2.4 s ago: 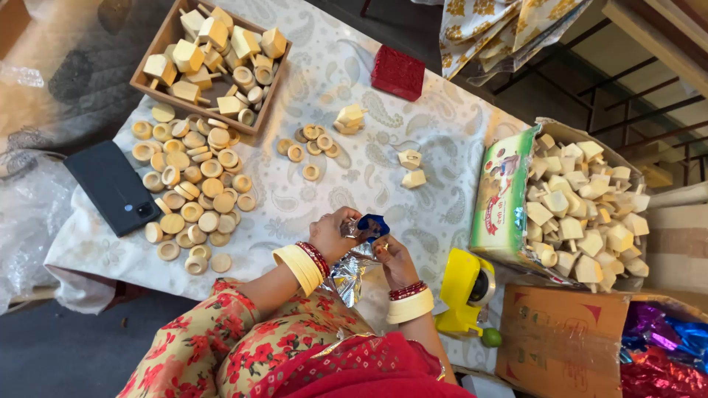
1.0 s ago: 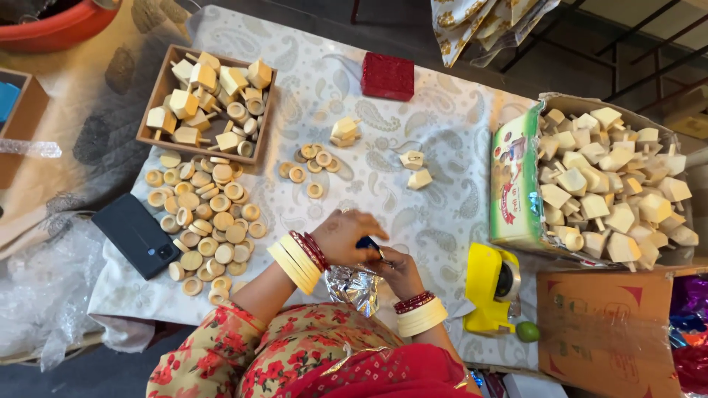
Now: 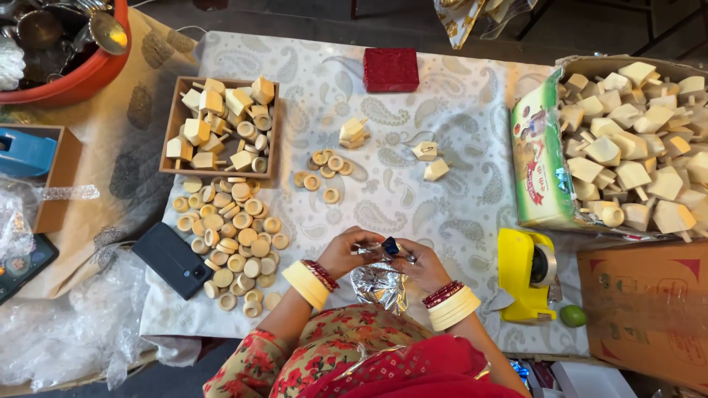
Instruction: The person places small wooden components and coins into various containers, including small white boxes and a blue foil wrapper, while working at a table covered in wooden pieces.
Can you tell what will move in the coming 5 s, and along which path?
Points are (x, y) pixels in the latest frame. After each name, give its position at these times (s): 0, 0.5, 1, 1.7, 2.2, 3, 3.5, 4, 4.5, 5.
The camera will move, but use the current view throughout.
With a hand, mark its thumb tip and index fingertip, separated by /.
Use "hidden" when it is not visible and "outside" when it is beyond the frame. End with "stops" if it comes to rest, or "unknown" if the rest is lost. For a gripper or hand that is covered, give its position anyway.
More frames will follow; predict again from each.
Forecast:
left hand: (378, 258)/(382, 240) (378, 246)/(381, 236) (377, 253)/(384, 248) (371, 262)/(373, 230) (361, 245)/(372, 237) (361, 260)/(370, 258) (373, 255)/(371, 234) (372, 251)/(371, 234) (380, 273)/(380, 237) (376, 261)/(379, 243)
right hand: (389, 263)/(384, 247) (394, 256)/(388, 242) (389, 267)/(390, 242) (390, 267)/(381, 247) (386, 262)/(385, 238) (403, 266)/(383, 255) (399, 266)/(385, 261) (390, 259)/(404, 220) (387, 259)/(401, 225) (392, 266)/(393, 237)

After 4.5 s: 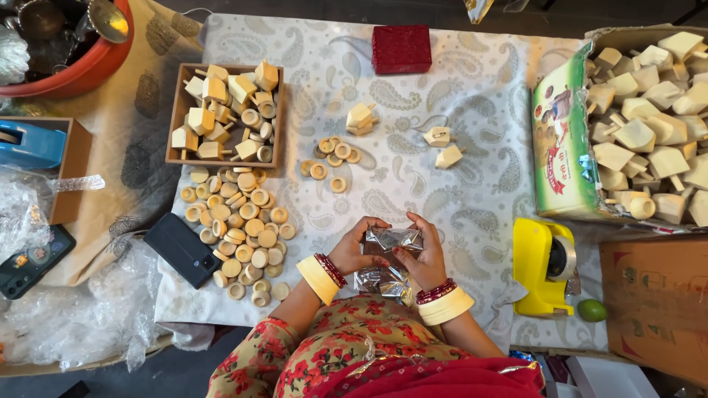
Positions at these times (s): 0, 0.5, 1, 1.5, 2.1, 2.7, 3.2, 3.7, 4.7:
small box wrapped in silver and blue foil: (388, 254) (387, 257) (386, 256) (386, 251) (385, 250) (359, 223) (363, 223) (364, 221) (404, 232)
left hand: (387, 265)/(386, 227) (383, 252)/(386, 234) (380, 253)/(385, 246) (385, 249)/(378, 215) (383, 257)/(376, 214) (354, 223)/(344, 203) (359, 223)/(347, 203) (355, 217)/(345, 200) (400, 228)/(381, 210)
right hand: (393, 251)/(408, 215) (399, 257)/(400, 228) (403, 258)/(392, 249) (407, 260)/(390, 250) (393, 250)/(399, 223) (578, 285)/(593, 280) (562, 295)/(567, 290) (565, 311)/(600, 304) (451, 271)/(460, 268)

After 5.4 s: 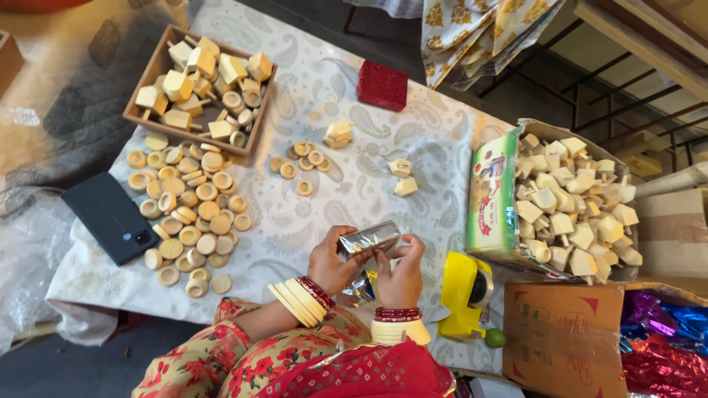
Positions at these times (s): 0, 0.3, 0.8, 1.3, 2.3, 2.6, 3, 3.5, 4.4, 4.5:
small box wrapped in silver and blue foil: (367, 245) (373, 261) (365, 263) (376, 262) (379, 263) (390, 265) (386, 263) (381, 266) (375, 261) (375, 261)
left hand: (368, 255)/(353, 232) (358, 244)/(356, 230) (364, 274)/(368, 242) (358, 279)/(367, 246) (377, 277)/(383, 252) (391, 271)/(400, 245) (394, 276)/(405, 242) (377, 277)/(383, 272) (365, 250)/(375, 248) (366, 247)/(374, 241)
right hand: (380, 252)/(404, 239) (386, 257)/(413, 231) (363, 273)/(377, 232) (403, 266)/(400, 252) (395, 267)/(394, 251) (401, 269)/(396, 250) (383, 272)/(385, 250) (377, 275)/(382, 265) (366, 271)/(374, 258) (365, 272)/(369, 263)

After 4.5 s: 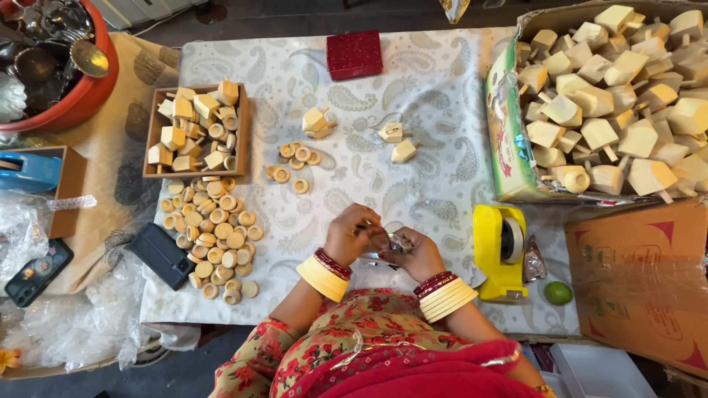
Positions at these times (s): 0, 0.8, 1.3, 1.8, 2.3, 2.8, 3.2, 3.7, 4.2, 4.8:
left hand: (370, 231)/(375, 223) (381, 233)/(375, 230) (382, 237)/(378, 228) (384, 237)/(378, 226) (391, 241)/(395, 221) (388, 234)/(399, 217) (362, 247)/(370, 233) (383, 250)/(384, 237) (384, 249)/(386, 235) (381, 249)/(385, 245)
right hand: (383, 255)/(387, 245) (406, 239)/(414, 224) (440, 222)/(438, 217) (397, 252)/(392, 235) (390, 254)/(389, 243) (389, 255)/(391, 249) (391, 255)/(394, 248) (392, 252)/(391, 240) (395, 254)/(395, 233) (406, 262)/(399, 244)

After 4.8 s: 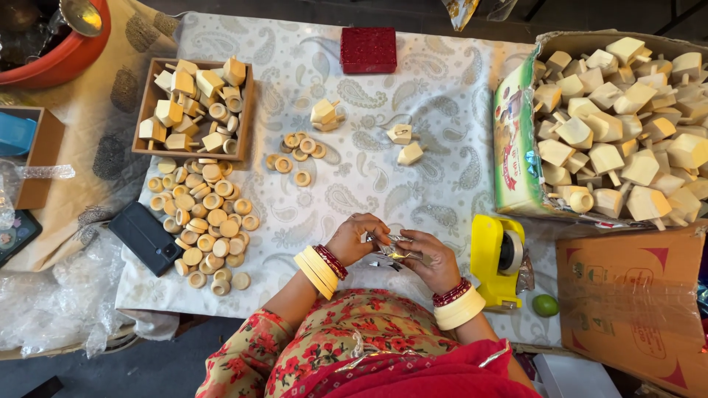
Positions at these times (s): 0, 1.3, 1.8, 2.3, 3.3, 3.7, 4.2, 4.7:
small box wrapped in silver and blue foil: (387, 244) (390, 239) (385, 236) (363, 212) (357, 214) (352, 216) (384, 226) (397, 227)
left hand: (380, 247)/(385, 243) (383, 248)/(378, 215) (377, 236)/(370, 215) (344, 201)/(339, 205) (335, 205)/(331, 205) (335, 205)/(332, 205) (378, 230)/(359, 214) (398, 247)/(374, 224)
right hand: (404, 261)/(399, 243) (401, 261)/(398, 255) (539, 281)/(546, 272) (519, 295)/(518, 289) (515, 323)/(535, 316) (485, 331)/(501, 323) (401, 245)/(416, 238) (406, 237)/(425, 227)

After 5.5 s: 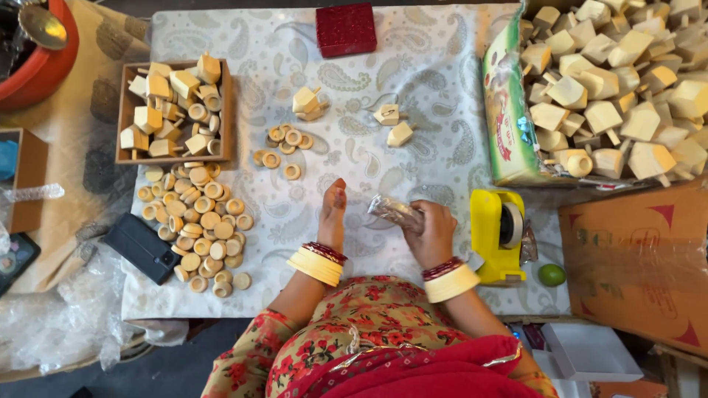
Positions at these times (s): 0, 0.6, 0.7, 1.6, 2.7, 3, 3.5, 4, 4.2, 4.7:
small box wrapped in silver and blue foil: (396, 213) (389, 231) (392, 232) (380, 201) (363, 12) (357, 16) (353, 22) (321, 12) (314, 11) (305, 12)
left hand: (339, 191)/(340, 181) (365, 210)/(359, 192) (375, 217)/(362, 194) (367, 208)/(341, 175) (366, 198)/(343, 179) (366, 197)/(343, 179) (366, 196)/(346, 181) (372, 196)/(351, 181) stops
right hand: (401, 227)/(412, 205) (408, 239)/(421, 220) (405, 240)/(420, 219) (392, 212)/(403, 197) (388, 10)/(393, 1) (375, 20)/(382, 14) (375, 20)/(378, 15) (339, 14)/(343, 14) (334, 14)/(338, 14) (327, 10)/(331, 13)

